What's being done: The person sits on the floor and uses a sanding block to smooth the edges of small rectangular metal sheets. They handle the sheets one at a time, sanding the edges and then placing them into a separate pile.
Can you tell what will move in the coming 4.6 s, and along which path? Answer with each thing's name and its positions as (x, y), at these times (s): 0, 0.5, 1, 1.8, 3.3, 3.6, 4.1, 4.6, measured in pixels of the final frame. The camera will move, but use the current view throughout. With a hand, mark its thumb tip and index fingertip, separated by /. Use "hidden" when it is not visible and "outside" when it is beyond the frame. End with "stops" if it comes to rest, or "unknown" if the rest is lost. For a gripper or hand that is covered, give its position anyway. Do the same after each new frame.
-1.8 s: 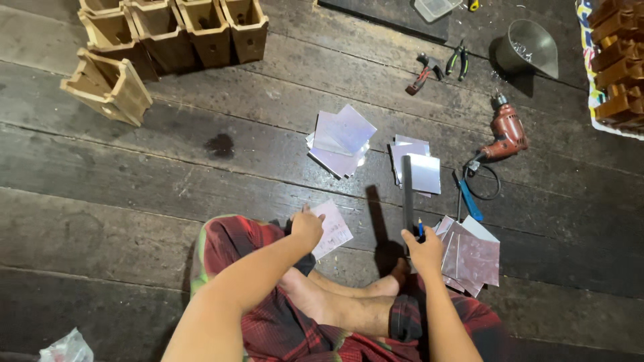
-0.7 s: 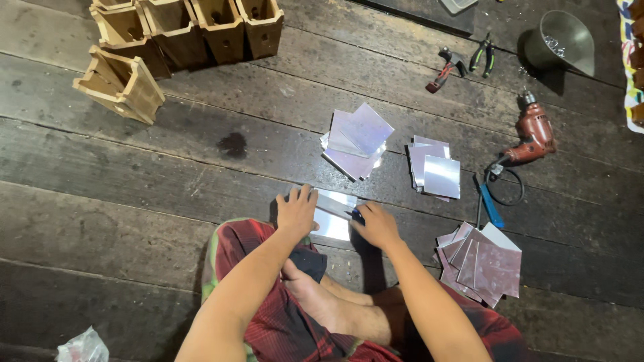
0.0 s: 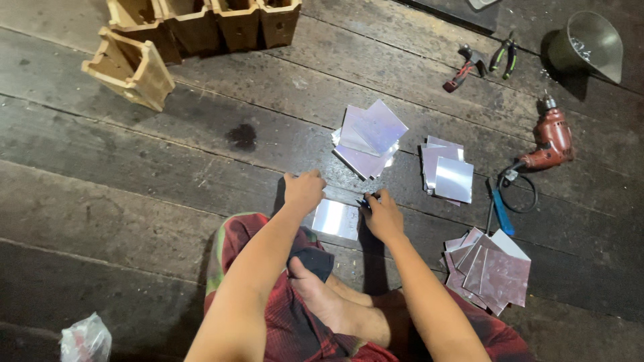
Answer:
long steel ruler: (342, 196) (343, 198) (343, 197) (344, 199) (417, 211) (421, 211) (417, 211) (414, 212)
small blue and black cutter: (366, 203) (334, 206) (347, 208) (331, 203) (435, 237) stops
left hand: (320, 191)/(321, 188) (319, 188)/(319, 186) (319, 190)/(318, 187) (317, 187)/(319, 186) (330, 245)/(335, 213) (335, 223)/(368, 214) (342, 207)/(348, 200) (334, 199)/(332, 175)
right hand: (362, 208)/(367, 197) (335, 209)/(334, 206) (350, 214)/(346, 209) (332, 208)/(331, 205) (419, 240)/(432, 239) (422, 239)/(434, 237) (419, 240)/(430, 238) (416, 240)/(428, 236)

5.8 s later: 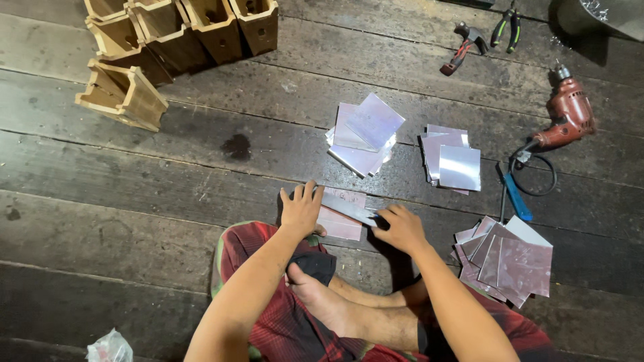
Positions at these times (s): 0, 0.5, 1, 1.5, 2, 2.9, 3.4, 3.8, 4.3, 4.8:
long steel ruler: (349, 209) (343, 196) (341, 193) (349, 196) (348, 196) (343, 194) (347, 196) (342, 195) (347, 195) (348, 207)
small blue and black cutter: (379, 217) (366, 200) (363, 198) (329, 202) (329, 200) (357, 208) (329, 198) (349, 202) (371, 207) (380, 212)
left hand: (322, 233)/(321, 189) (322, 234)/(319, 189) (315, 191)/(315, 186) (313, 190)/(315, 183) (313, 190)/(315, 182) (313, 189)/(317, 181) (310, 186)/(315, 182) (312, 187)/(317, 182) (315, 187)/(316, 180) (327, 216)/(325, 182)
right hand: (372, 230)/(379, 214) (361, 206)/(362, 197) (359, 203)/(360, 193) (337, 205)/(331, 202) (338, 202)/(336, 207) (359, 212)/(360, 210) (337, 201)/(337, 203) (355, 202)/(354, 207) (375, 211)/(376, 210) (380, 225)/(383, 208)

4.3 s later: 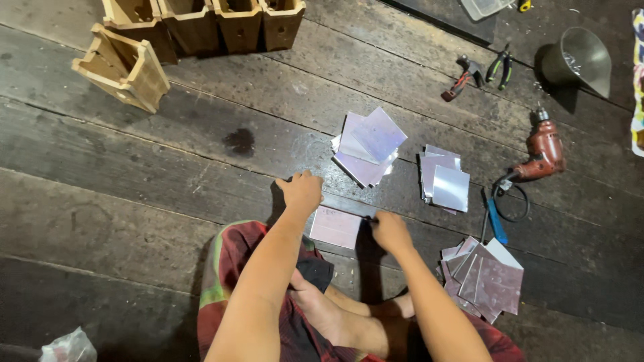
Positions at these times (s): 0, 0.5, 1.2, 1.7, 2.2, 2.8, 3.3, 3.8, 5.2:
square metal sheet with handwriting: (336, 223) (336, 223) (349, 247) (346, 229) (340, 222) stops
long steel ruler: (348, 206) (351, 218) (436, 236) (425, 233) (378, 222) (345, 208) (345, 206) (345, 204) (354, 209)
small blue and black cutter: (371, 220) (381, 226) (447, 257) (439, 253) (399, 239) (367, 215) (367, 211) (367, 208) (347, 213)
left hand: (317, 195)/(319, 188) (330, 226)/(331, 191) (338, 266)/(350, 222) (347, 255)/(344, 210) (324, 215)/(319, 191) (323, 216)/(323, 194) (324, 204)/(322, 195) (323, 199)/(321, 194) (317, 198)/(319, 189)
right hand: (375, 225)/(376, 224) (380, 239)/(383, 223) (432, 259)/(445, 252) (423, 257)/(436, 249) (388, 245)/(398, 234) (364, 222)/(363, 211) (364, 219)/(361, 206) (363, 218)/(360, 204) (356, 215)/(352, 220)

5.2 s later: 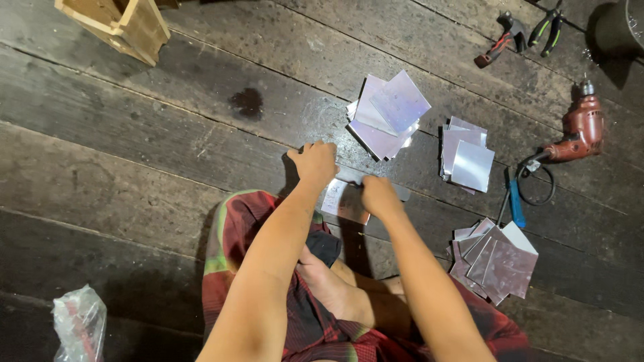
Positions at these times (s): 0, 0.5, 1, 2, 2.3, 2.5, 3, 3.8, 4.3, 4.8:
square metal sheet with handwriting: (345, 198) (345, 198) (345, 198) (345, 198) (345, 198) (345, 198) (345, 198) (370, 204) (372, 204) (351, 205)
long steel ruler: (367, 181) (360, 179) (367, 178) (361, 178) (370, 180) (365, 177) (377, 202) (501, 251) (483, 250) (508, 271)
small blue and black cutter: (360, 185) (385, 195) (358, 184) (383, 193) (345, 177) (370, 189) (380, 184) (467, 232) (447, 225) (448, 229)
left hand: (329, 168)/(332, 158) (327, 167)/(332, 157) (325, 165)/(331, 157) (324, 162)/(331, 156) (324, 163)/(330, 156) (326, 164)/(330, 157) (338, 173)/(330, 160) (346, 227)/(377, 183) (382, 204)/(405, 195) (359, 209)/(386, 181)
right hand: (370, 188)/(365, 193) (392, 201)/(390, 201) (364, 192)/(361, 190) (387, 198)/(385, 198) (348, 188)/(347, 184) (374, 199)/(376, 192) (379, 196)/(383, 175) (447, 229)/(455, 225) (426, 225)/(436, 223) (428, 232)/(440, 229)

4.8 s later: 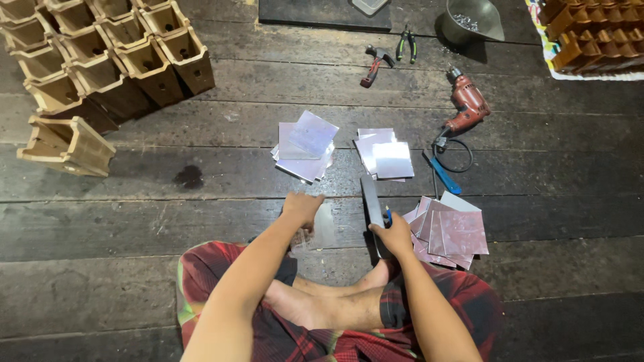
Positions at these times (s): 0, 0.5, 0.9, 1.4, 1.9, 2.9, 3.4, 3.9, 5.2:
square metal sheet with handwriting: (302, 229) (385, 220) (471, 235) stops
long steel ruler: (374, 212) (384, 198) (384, 198) (366, 162) (378, 157) (324, 201) (287, 192) (257, 203) (236, 187)
small blue and black cutter: (388, 217) (422, 222) (427, 240) (385, 228) (388, 225) (379, 229) (363, 218) (342, 220) (300, 206)
plain lilac square metal sheet: (314, 134) (314, 134) (314, 134) (314, 137) (291, 137) (298, 223) (298, 221) (299, 222) (286, 222)
left hand: (308, 229)/(323, 197) (367, 219)/(362, 208) (330, 181)/(325, 167) (320, 150)/(293, 123) (288, 148)/(266, 133) (294, 249)/(290, 210) (293, 247)/(291, 218) (292, 247)/(280, 211) (270, 202)/(261, 198)
right hand: (371, 226)/(384, 220) (403, 228)/(407, 223) (415, 236)/(412, 244) (376, 245)/(386, 232) (369, 239)/(384, 228) (361, 238)/(378, 223) (349, 225)/(363, 210) (337, 232)/(343, 211) (302, 215)/(303, 201)

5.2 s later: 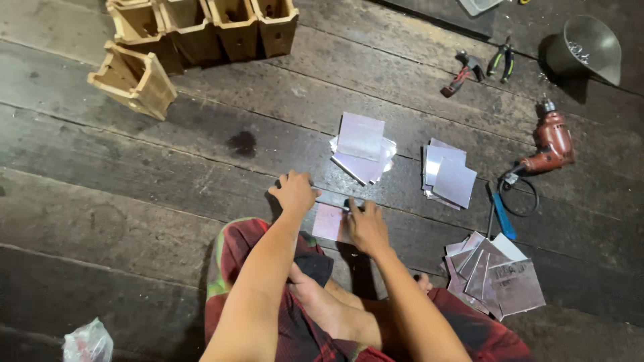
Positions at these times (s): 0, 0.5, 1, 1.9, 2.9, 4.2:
long steel ruler: (337, 200) (341, 201) (341, 200) (336, 199) (412, 214) (345, 213)
small blue and black cutter: (349, 206) (333, 202) (330, 202) (343, 208) (431, 238) (371, 225)
left hand: (318, 193)/(310, 186) (316, 191)/(308, 185) (316, 191)/(307, 183) (315, 190)/(307, 182) (333, 245)/(334, 218) (326, 236)/(327, 207)
right hand: (349, 216)/(352, 201) (338, 208)/(334, 209) (337, 206)/(333, 209) (350, 213)/(349, 212) (414, 245)/(431, 238) (366, 234)/(374, 219)

